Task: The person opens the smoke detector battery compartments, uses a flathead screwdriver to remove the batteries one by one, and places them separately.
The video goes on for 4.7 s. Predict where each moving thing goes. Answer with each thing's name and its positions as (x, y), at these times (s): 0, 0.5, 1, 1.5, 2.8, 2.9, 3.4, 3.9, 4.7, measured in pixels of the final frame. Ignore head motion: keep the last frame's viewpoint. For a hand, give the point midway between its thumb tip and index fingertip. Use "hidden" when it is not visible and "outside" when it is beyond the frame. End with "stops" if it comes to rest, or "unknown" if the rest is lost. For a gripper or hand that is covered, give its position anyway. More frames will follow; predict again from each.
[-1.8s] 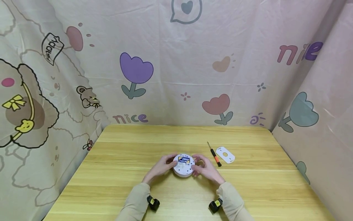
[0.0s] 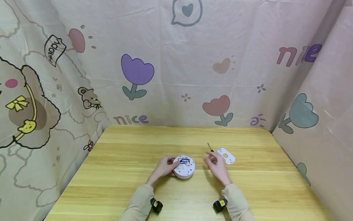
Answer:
right hand: (203, 157) (208, 156) (209, 156) (210, 157) (209, 157) (209, 157) (208, 155) (210, 154) (207, 155)

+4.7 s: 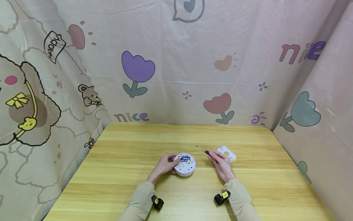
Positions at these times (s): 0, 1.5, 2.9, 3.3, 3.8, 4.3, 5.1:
orange and black screwdriver: (209, 153) (208, 158) (204, 155) (201, 155) (201, 154) (204, 155) (206, 156)
right hand: (208, 154) (206, 157) (200, 157) (197, 157) (198, 156) (201, 156) (203, 157)

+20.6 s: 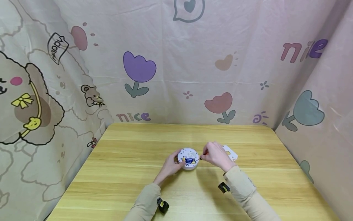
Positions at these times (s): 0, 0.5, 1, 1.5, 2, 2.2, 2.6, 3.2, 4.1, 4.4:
orange and black screwdriver: (202, 157) (205, 157) (207, 157) (209, 159) (207, 157) (207, 158) (208, 159) stops
right hand: (199, 159) (201, 158) (204, 158) (207, 160) (205, 159) (204, 159) (206, 159) stops

